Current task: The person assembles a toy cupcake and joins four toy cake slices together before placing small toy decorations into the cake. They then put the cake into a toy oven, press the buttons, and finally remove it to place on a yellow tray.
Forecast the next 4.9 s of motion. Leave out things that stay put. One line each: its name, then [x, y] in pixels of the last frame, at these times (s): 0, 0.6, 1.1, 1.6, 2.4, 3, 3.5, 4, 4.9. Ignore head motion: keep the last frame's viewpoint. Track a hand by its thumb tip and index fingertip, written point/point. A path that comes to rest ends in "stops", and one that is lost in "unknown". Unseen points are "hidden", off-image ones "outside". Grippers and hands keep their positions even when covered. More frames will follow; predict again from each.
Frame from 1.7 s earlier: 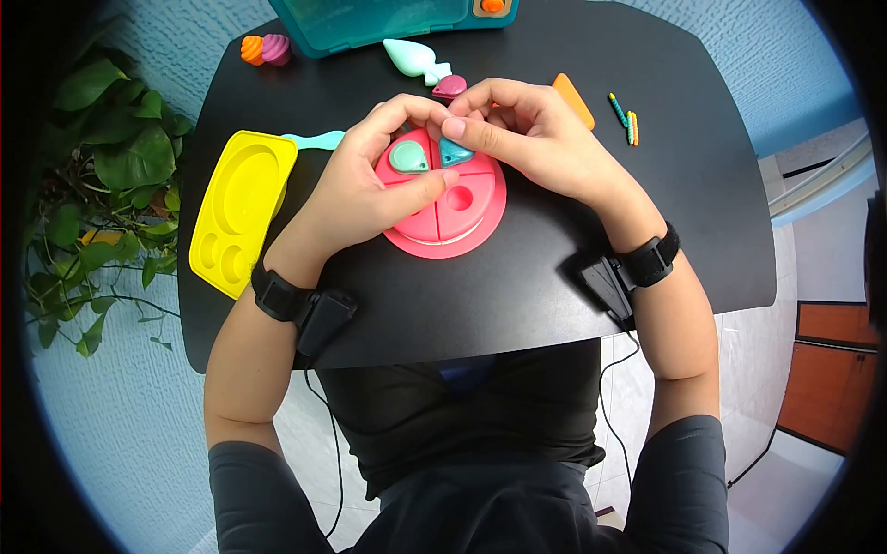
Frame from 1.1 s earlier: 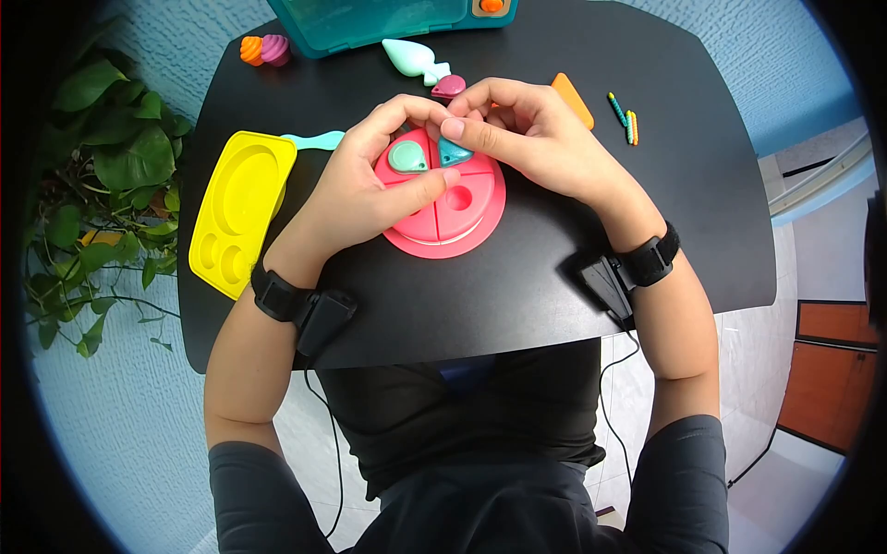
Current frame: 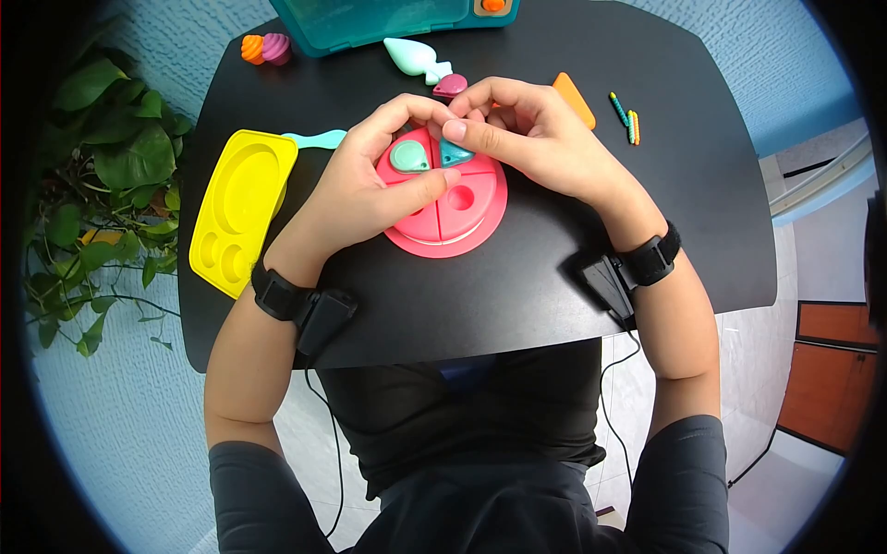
left hand: [451, 181]/[453, 123] [450, 184]/[453, 124] [436, 167]/[448, 124] [437, 165]/[448, 124] [431, 150]/[448, 129] [423, 141]/[442, 127] [423, 142]/[443, 127] [424, 144]/[444, 127] [415, 121]/[433, 115]
right hand: [449, 134]/[449, 125] [447, 132]/[449, 126] [447, 135]/[448, 126] [449, 135]/[449, 126] [446, 137]/[449, 127] [449, 138]/[461, 138] [451, 135]/[463, 141] [451, 139]/[465, 143] [481, 84]/[484, 89]

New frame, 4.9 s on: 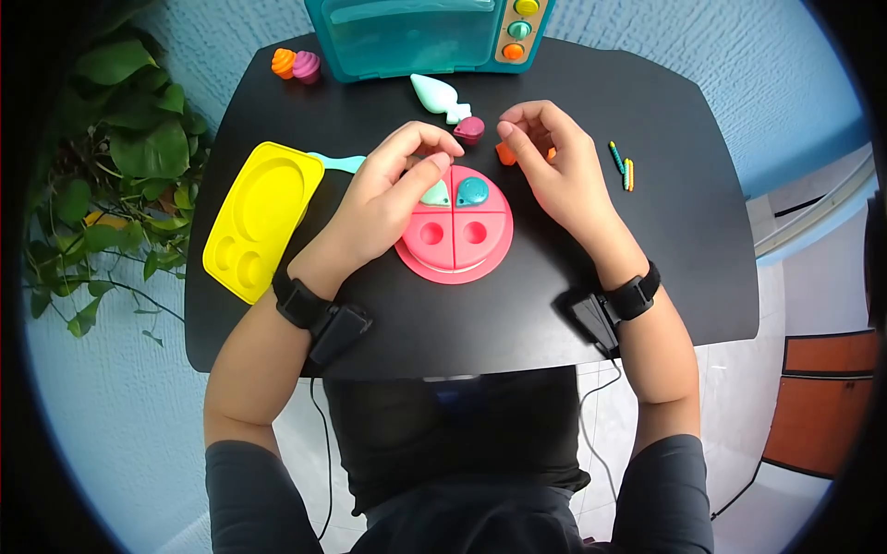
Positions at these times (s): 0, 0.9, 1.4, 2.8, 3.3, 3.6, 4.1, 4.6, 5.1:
pink toy cake: [453, 216] [453, 216] [453, 216] [451, 206] [463, 162] stops
pink round toy plate: [453, 235] [453, 235] [453, 235] [450, 223] [462, 181] stops
magenta teardrop decoration: [468, 130] [455, 146] [450, 157] [391, 109] [410, 116] hidden hidden hidden hidden
left hand: [440, 160]/[455, 156] [437, 149]/[449, 132] [436, 145]/[443, 136] [378, 99]/[389, 87] [414, 122]/[421, 97] [433, 151]/[442, 138] [437, 152]/[437, 148] [449, 163]/[441, 153] [448, 156]/[433, 148]
right hand: [499, 132]/[500, 135] [486, 162]/[474, 139] [482, 171]/[465, 150] [463, 266]/[453, 156] [459, 214]/[484, 121] stops

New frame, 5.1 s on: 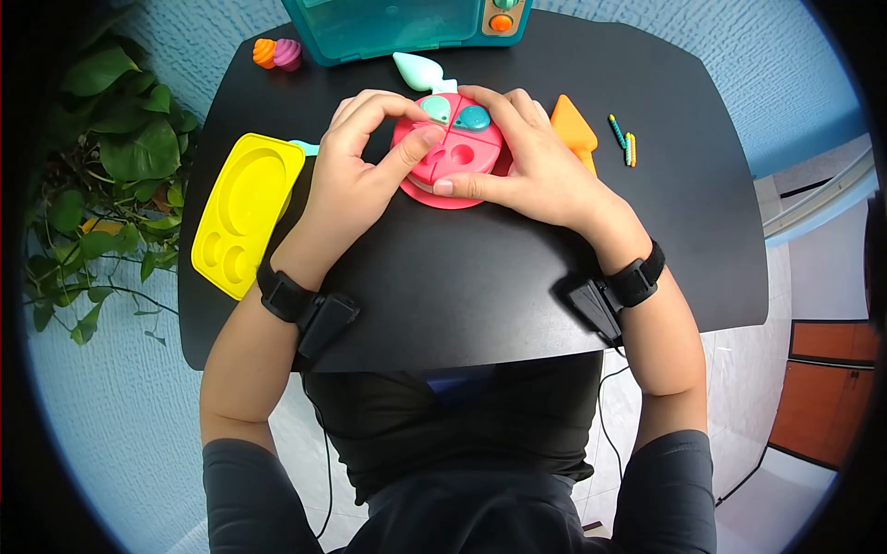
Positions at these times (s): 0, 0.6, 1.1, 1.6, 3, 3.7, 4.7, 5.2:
magenta teardrop decoration: hidden [423, 133] [426, 134] [424, 146] [398, 131] [414, 142] stops
left hand: [428, 134]/[413, 126] [438, 144]/[421, 123] [426, 148]/[409, 129] [442, 162]/[435, 139] [419, 133]/[414, 93] [431, 155]/[430, 126] [423, 152]/[417, 129] [422, 152]/[413, 134]

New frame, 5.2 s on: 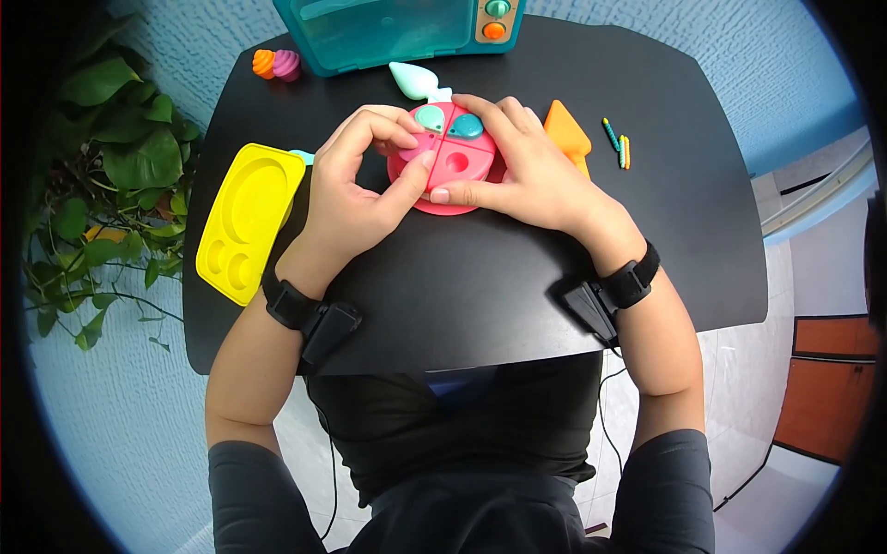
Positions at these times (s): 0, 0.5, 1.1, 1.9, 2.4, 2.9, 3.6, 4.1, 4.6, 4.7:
orange teardrop decoration: hidden hidden hidden hidden hidden [516, 69] [469, 152] [463, 154] stops
left hand: [418, 161]/[408, 144] [416, 154]/[409, 143] [419, 156]/[415, 142] [419, 158]/[410, 153] [422, 162]/[415, 140] [448, 201]/[411, 97] [453, 196]/[419, 97] [452, 196]/[423, 99] [455, 201]/[418, 97] [451, 204]/[420, 99]

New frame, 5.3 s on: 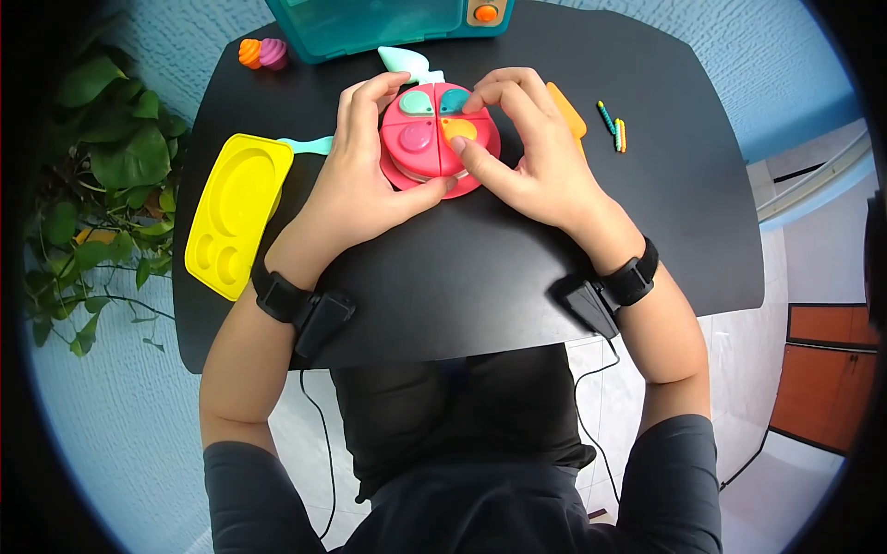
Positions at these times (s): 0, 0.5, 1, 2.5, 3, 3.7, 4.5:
left hand: [444, 177]/[405, 77] [450, 191]/[411, 83] [447, 186]/[410, 84] [449, 183]/[410, 83] [438, 179]/[411, 84] [440, 182]/[413, 88] [445, 189]/[420, 92]

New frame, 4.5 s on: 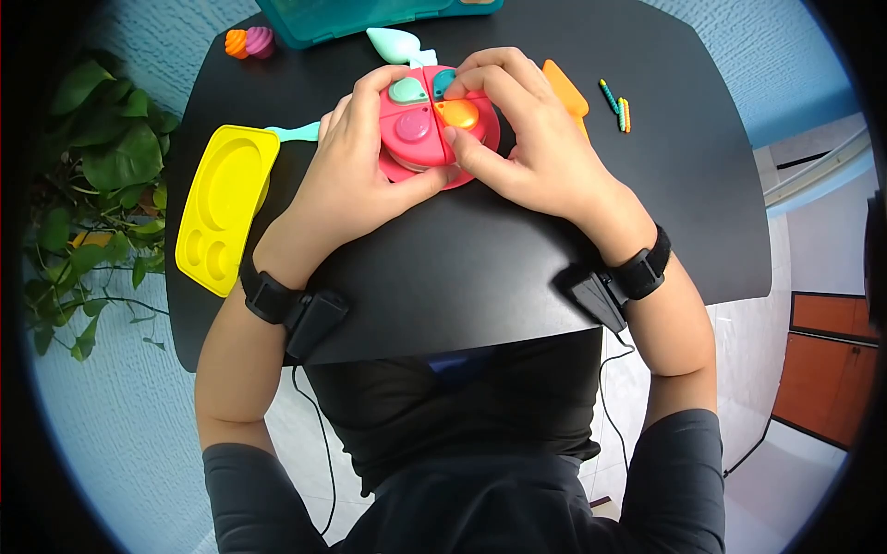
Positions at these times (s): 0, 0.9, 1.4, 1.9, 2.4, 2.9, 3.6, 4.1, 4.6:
pink toy cake: [432, 116] [431, 116] [433, 115] [430, 116] [432, 109] [434, 119] [422, 117] [393, 101] [408, 106]
pink round toy plate: [438, 138] [438, 138] [438, 138] [438, 138] [437, 135] [433, 135] [415, 168] [422, 170] [441, 139]
left hand: [439, 172]/[408, 71] [440, 170]/[405, 69] [446, 172]/[401, 61] [442, 171]/[387, 54] [449, 164]/[376, 56] [458, 180]/[379, 77] [467, 179]/[367, 72] [445, 151]/[338, 73] [449, 164]/[355, 67]
right hand: [457, 140]/[464, 97] [472, 101]/[470, 79] [468, 94]/[474, 76] [489, 76]/[482, 62] [510, 67]/[490, 55] [509, 85]/[496, 59] [477, 95]/[454, 91] [467, 142]/[455, 90] [475, 108]/[463, 80]

